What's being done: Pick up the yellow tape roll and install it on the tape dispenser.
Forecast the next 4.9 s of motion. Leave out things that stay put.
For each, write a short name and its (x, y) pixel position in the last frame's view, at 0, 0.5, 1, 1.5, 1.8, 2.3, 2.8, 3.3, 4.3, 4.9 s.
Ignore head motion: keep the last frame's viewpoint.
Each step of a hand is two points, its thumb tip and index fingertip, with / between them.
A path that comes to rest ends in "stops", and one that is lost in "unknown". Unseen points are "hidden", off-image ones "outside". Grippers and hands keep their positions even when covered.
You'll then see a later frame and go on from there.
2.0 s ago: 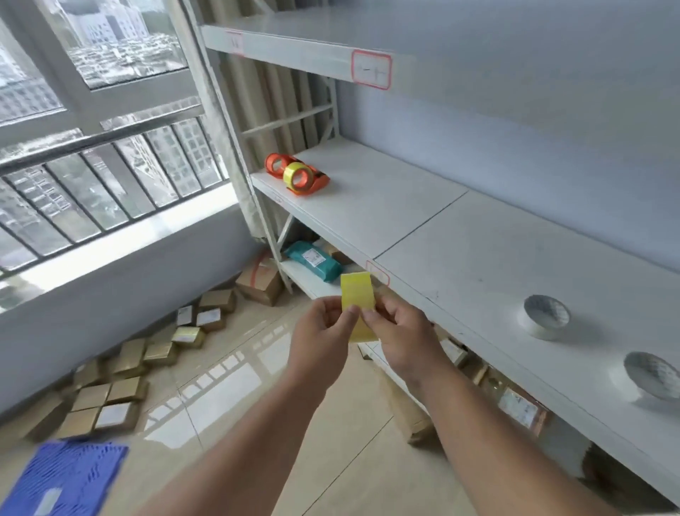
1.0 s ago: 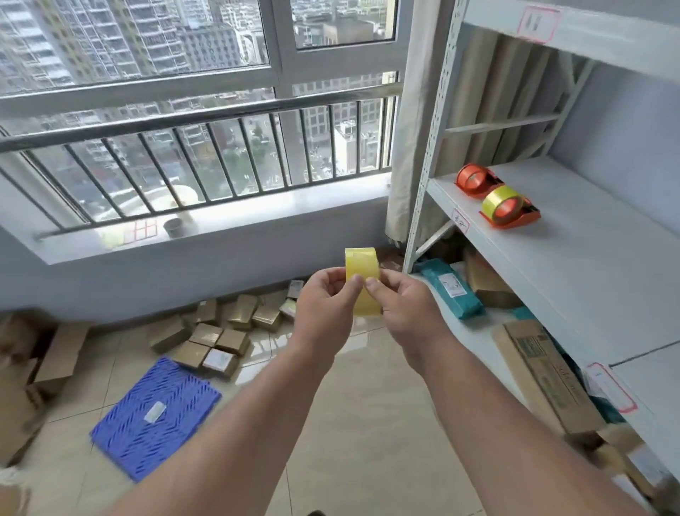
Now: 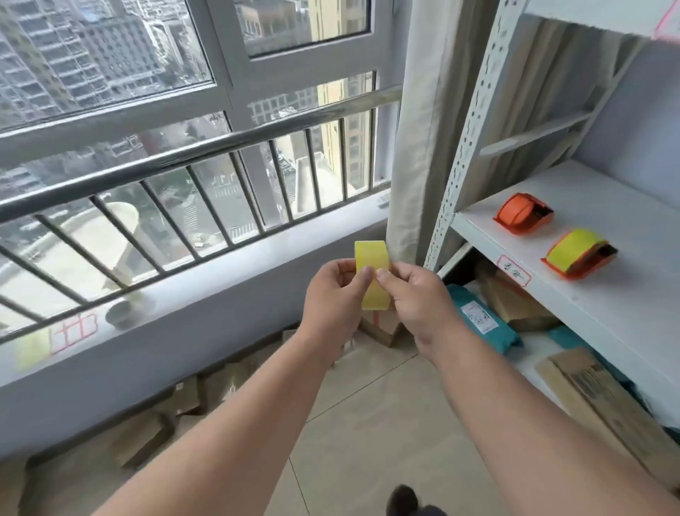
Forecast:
yellow tape roll: (373, 273) (396, 212) (448, 195) (483, 193) (491, 186) (507, 187) (514, 180) (513, 182) (522, 182) (532, 206)
left hand: (368, 265)/(362, 265) (393, 202)/(389, 205) (448, 186)/(447, 191) (461, 201)/(481, 193) (486, 181)/(494, 184) (496, 184)/(510, 183) (504, 197)/(518, 176) (492, 184)/(522, 171) (511, 186)/(512, 193) (505, 189)/(510, 189)
right hand: (379, 270)/(365, 268) (399, 204)/(390, 203) (450, 190)/(445, 188) (481, 199)/(480, 187) (489, 187)/(491, 182) (517, 188)/(511, 183) (521, 186)/(516, 179) (541, 180)/(539, 172) (535, 191)/(520, 178) (542, 204)/(535, 203)

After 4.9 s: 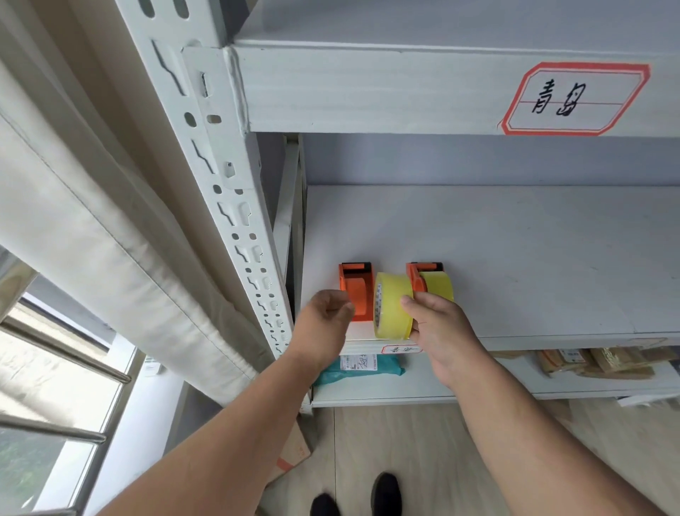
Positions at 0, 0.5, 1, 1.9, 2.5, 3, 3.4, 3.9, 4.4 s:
yellow tape roll: (393, 305) (392, 296) (376, 293) (365, 297) (364, 295) (362, 296) (360, 295) (361, 302) (360, 309)
left hand: (348, 303)/(346, 295) (343, 299)/(343, 296) (346, 296)/(358, 298) (346, 302)/(362, 304) (345, 302)/(361, 302) (344, 301)/(359, 299) (341, 304)/(357, 299) (364, 303)/(358, 307) (361, 317)/(355, 316)
right hand: (400, 297)/(392, 299) (395, 289)/(391, 289) (380, 291)/(374, 289) (371, 293)/(362, 291) (379, 343)/(361, 309) (372, 326)/(370, 318) (364, 315)/(370, 316) (388, 236)/(391, 239) (416, 241)/(408, 242)

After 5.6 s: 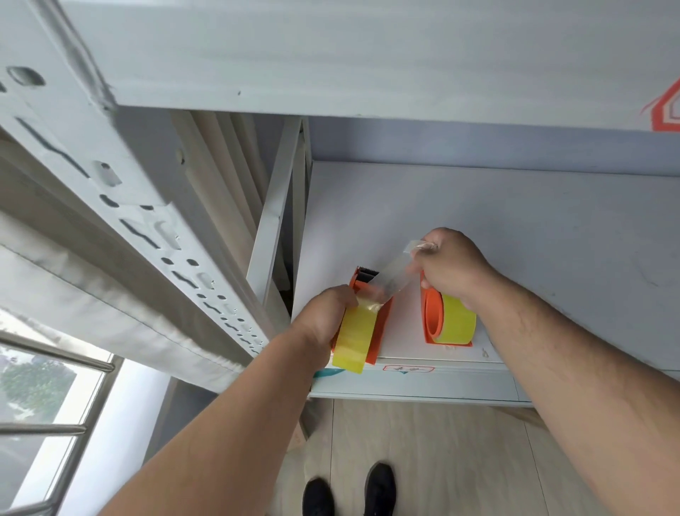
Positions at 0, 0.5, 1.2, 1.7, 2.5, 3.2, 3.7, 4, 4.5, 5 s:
yellow tape roll: (355, 336) (354, 345) (351, 346) (353, 351) (356, 349) (354, 351) (357, 352) (356, 349) (357, 346) (361, 356)
orange tape dispenser: (364, 317) (362, 326) (359, 327) (360, 331) (362, 331) (359, 334) (361, 334) (360, 332) stops
left hand: (356, 300)/(368, 300) (342, 297)/(351, 310) (339, 298)/(346, 312) (377, 305)/(364, 310) (359, 292)/(360, 306) (338, 298)/(345, 320) (339, 299)/(347, 322) (341, 299)/(344, 318) (336, 289)/(346, 315) (360, 303)/(357, 307)
right hand: (423, 248)/(416, 261) (419, 262)/(415, 269) (379, 298)/(387, 295) (363, 266)/(388, 285) (383, 308)/(395, 299) (384, 307)/(387, 307) (378, 316)/(387, 316) (381, 307)/(390, 306) (363, 278)/(370, 260) (383, 272)/(382, 266)

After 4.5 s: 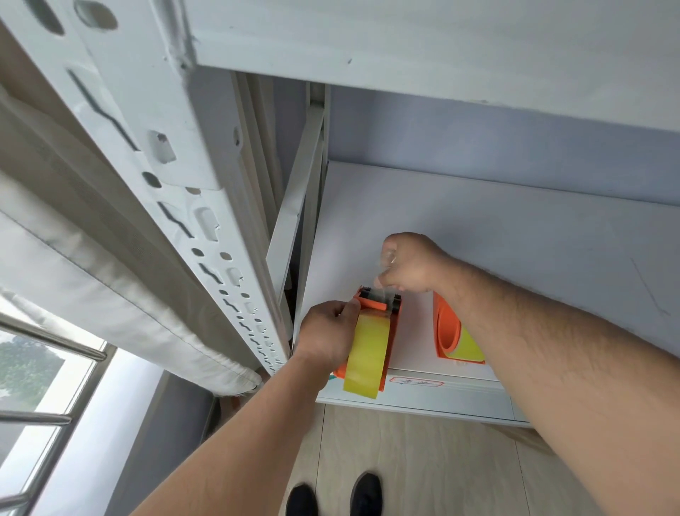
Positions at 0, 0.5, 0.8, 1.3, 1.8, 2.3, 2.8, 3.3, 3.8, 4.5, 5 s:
yellow tape roll: (368, 354) (371, 365) (380, 357) (373, 354) (369, 360) (368, 363) (349, 253) (360, 255) (372, 288) (379, 305) (375, 309)
orange tape dispenser: (374, 337) (377, 337) (379, 332) (381, 326) (383, 332) (386, 345) (391, 266) (386, 274) (389, 303) (383, 309) (375, 304)
left hand: (351, 293)/(358, 322) (376, 310)/(370, 314) (397, 348)/(385, 313) (391, 358)/(365, 292) (394, 365)/(373, 292) (402, 362)/(378, 283) (360, 231)/(351, 179) (368, 231)/(361, 202) (387, 266)/(376, 237) (391, 301)/(382, 267) (387, 316)/(362, 267)
right hand: (378, 284)/(387, 266) (399, 279)/(398, 274) (389, 263)/(392, 268) (391, 235)/(393, 240) (401, 223)/(402, 239) (399, 230)/(402, 242) (361, 285)/(354, 287) (377, 315)/(363, 309) (358, 341)/(357, 333) (376, 342)/(358, 328) (379, 345)/(362, 331)

